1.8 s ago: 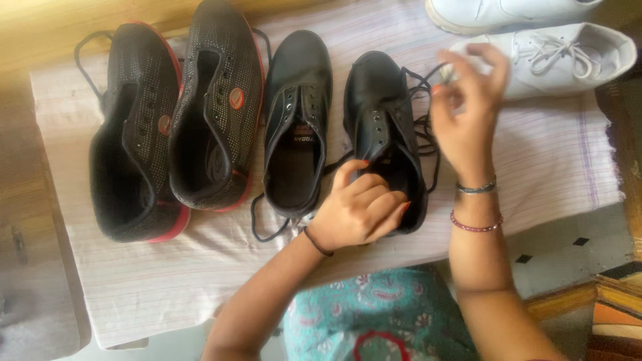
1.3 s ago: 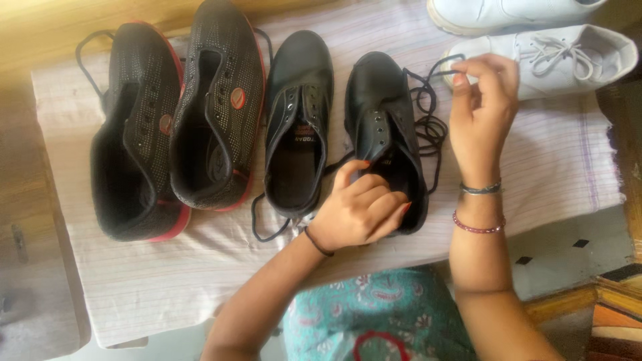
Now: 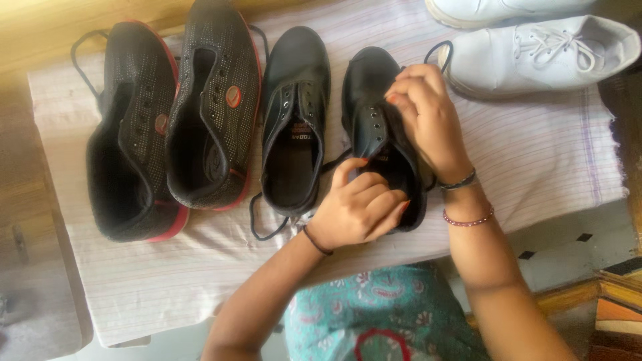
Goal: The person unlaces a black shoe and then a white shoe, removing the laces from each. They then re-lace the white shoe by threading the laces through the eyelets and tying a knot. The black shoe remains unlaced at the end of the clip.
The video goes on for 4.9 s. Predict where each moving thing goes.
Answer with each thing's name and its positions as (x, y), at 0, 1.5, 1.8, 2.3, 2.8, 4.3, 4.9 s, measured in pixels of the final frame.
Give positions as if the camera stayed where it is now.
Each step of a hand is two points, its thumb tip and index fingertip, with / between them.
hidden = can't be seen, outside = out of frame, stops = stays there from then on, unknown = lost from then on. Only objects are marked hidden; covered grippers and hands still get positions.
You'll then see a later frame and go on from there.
black leather shoe: (381, 136) (381, 137) (381, 138) (383, 137) (384, 137) (364, 104) (364, 104)
black shoelace: (437, 55) (449, 66) (448, 56) (449, 65) (443, 64) (442, 86) (439, 81)
left hand: (404, 204)/(400, 198) (404, 203)/(400, 198) (404, 205)/(398, 198) (404, 203)/(398, 197) (414, 255)/(407, 221) (377, 171)/(369, 140) (381, 171)/(379, 161)
right hand: (394, 96)/(396, 93) (492, 60)/(506, 43) (387, 103)/(379, 93) (481, 50)/(480, 56) (461, 62)/(470, 61) (435, 147)/(432, 138) (431, 124)/(432, 118)

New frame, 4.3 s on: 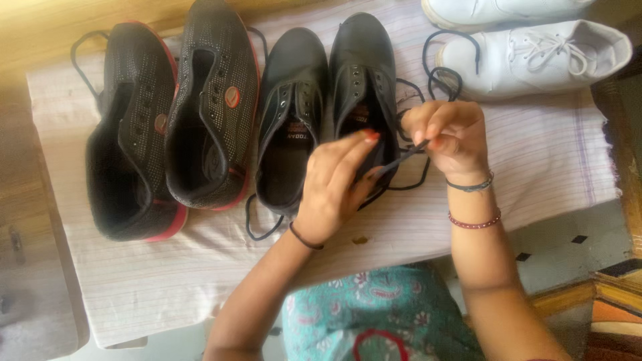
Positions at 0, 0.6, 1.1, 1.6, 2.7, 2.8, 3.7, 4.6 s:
black leather shoe: (291, 120) (291, 120) (291, 120) (291, 120) (291, 120) (291, 120) (292, 122) (291, 91)
black shoelace: (441, 85) (437, 82) (440, 77) (444, 85) (454, 77) (454, 78) (444, 95) (444, 83)
left hand: (377, 169)/(370, 138) (381, 169)/(379, 160) (388, 180)/(378, 179) (375, 172)/(378, 162) (400, 252)/(386, 239) (408, 247)/(381, 244) (281, 252)/(300, 228) (342, 250)/(366, 226)
right hand: (434, 146)/(431, 137) (431, 123)/(431, 117) (414, 134)/(422, 125) (383, 177)/(386, 161) (393, 106)/(401, 102) (388, 118)/(396, 116) (390, 210)/(377, 210) (400, 106)/(402, 97)

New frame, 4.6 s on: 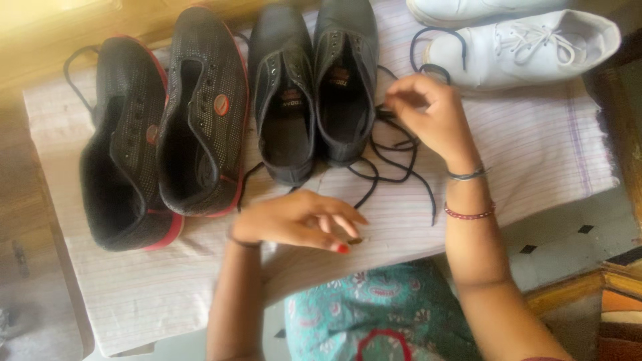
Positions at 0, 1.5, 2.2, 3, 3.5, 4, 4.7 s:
black shoelace: (426, 74) (485, 62) stops
white shoe: (520, 50) (503, 101) (412, 141) (415, 135) (412, 136) stops
white shoelace: (536, 40) (536, 95) (416, 136) (419, 131) (412, 132) (396, 140) (432, 115)
left hand: (337, 247)/(361, 223) (346, 162)/(341, 136) (373, 174)/(367, 137) (412, 162)/(393, 150) (394, 146)/(390, 147) (370, 136)/(368, 144) (413, 155)/(406, 130)
right hand: (389, 100)/(391, 91) (528, 132)/(533, 133) (482, 66)/(478, 63) (462, 24)/(462, 22) (437, 50)/(428, 66) (399, 150)/(396, 139) (475, 63)/(468, 67)

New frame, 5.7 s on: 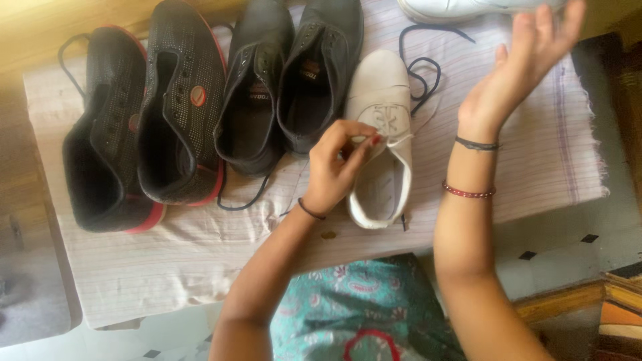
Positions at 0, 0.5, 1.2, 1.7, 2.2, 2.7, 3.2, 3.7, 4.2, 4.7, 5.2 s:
white shoelace: (393, 128) (365, 131) (380, 132) (382, 133) (381, 131) (381, 131) (380, 130) (382, 130) (388, 119) (414, 124) (401, 129)
left hand: (369, 142)/(369, 133) (329, 132)/(326, 130) (366, 150)/(363, 133) (379, 150)/(376, 131) (377, 150)/(375, 135) (377, 150)/(373, 135) (375, 147)/(371, 134) (374, 144)/(371, 131) (372, 144)/(368, 120) (378, 149)/(375, 141) (382, 150)/(374, 140)
right hand: (519, 23)/(565, 1) (384, 142)/(374, 121) (395, 150)/(384, 127) (391, 146)/(383, 126) (392, 142)/(388, 124) (392, 144)/(387, 126) (393, 149)/(386, 130) (392, 150)/(383, 128) (413, 124)/(416, 85) (496, 38)/(528, 17) (425, 55)/(451, 30)

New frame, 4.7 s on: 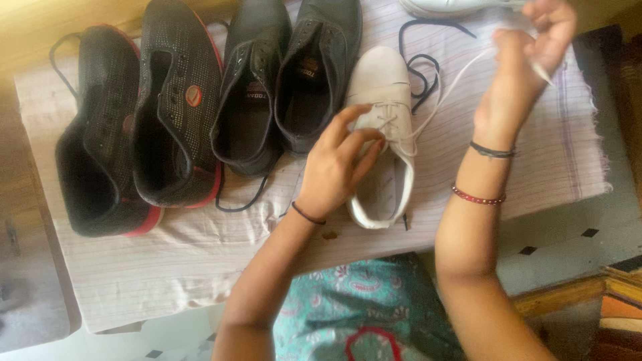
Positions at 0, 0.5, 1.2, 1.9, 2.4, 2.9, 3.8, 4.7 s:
white shoelace: (416, 120) (402, 126) (391, 128) (399, 142) (401, 139) (381, 121) (366, 125) (401, 141)
left hand: (379, 147)/(376, 138) (383, 148)/(375, 138) (377, 149)/(369, 139) (382, 171)/(386, 162) (349, 172)/(342, 199) (373, 149)/(371, 116) (357, 137)/(355, 112) (368, 150)/(379, 132)
right hand: (501, 30)/(535, 7) (427, 48)/(454, 21) (406, 137)/(404, 120) (415, 135)/(407, 105) (571, 98)/(565, 94) (395, 157)/(384, 119) (381, 137)/(384, 124) (625, 68)/(585, 80)

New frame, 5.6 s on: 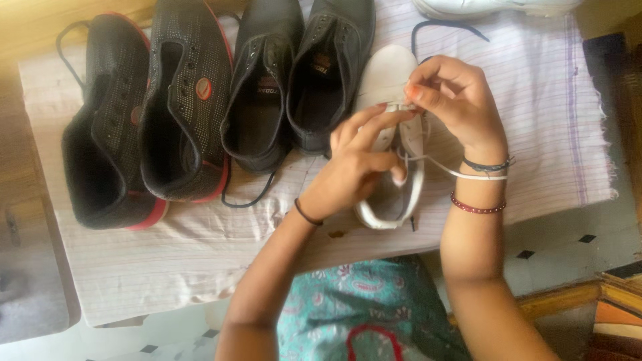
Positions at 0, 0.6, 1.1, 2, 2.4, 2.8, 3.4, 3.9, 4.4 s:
white shoe: (390, 136) (384, 141) (379, 151) stops
white shoelace: (409, 150) (391, 160) (385, 168) (398, 167) (386, 151) (386, 151) (385, 156) stops
left hand: (382, 172)/(394, 179) (329, 222)/(348, 233) (315, 211)/(326, 207) (384, 239)/(395, 232) (370, 136)/(372, 125) (368, 132)/(365, 126) (371, 133)/(370, 116) stops
right hand: (413, 91)/(413, 91) (413, 73)/(411, 76) (391, 161)/(380, 131) (390, 149)/(393, 143) (394, 129)/(396, 117) (390, 147)/(388, 128) (389, 138)/(383, 122) (376, 139)/(370, 119) (381, 130)/(375, 118)

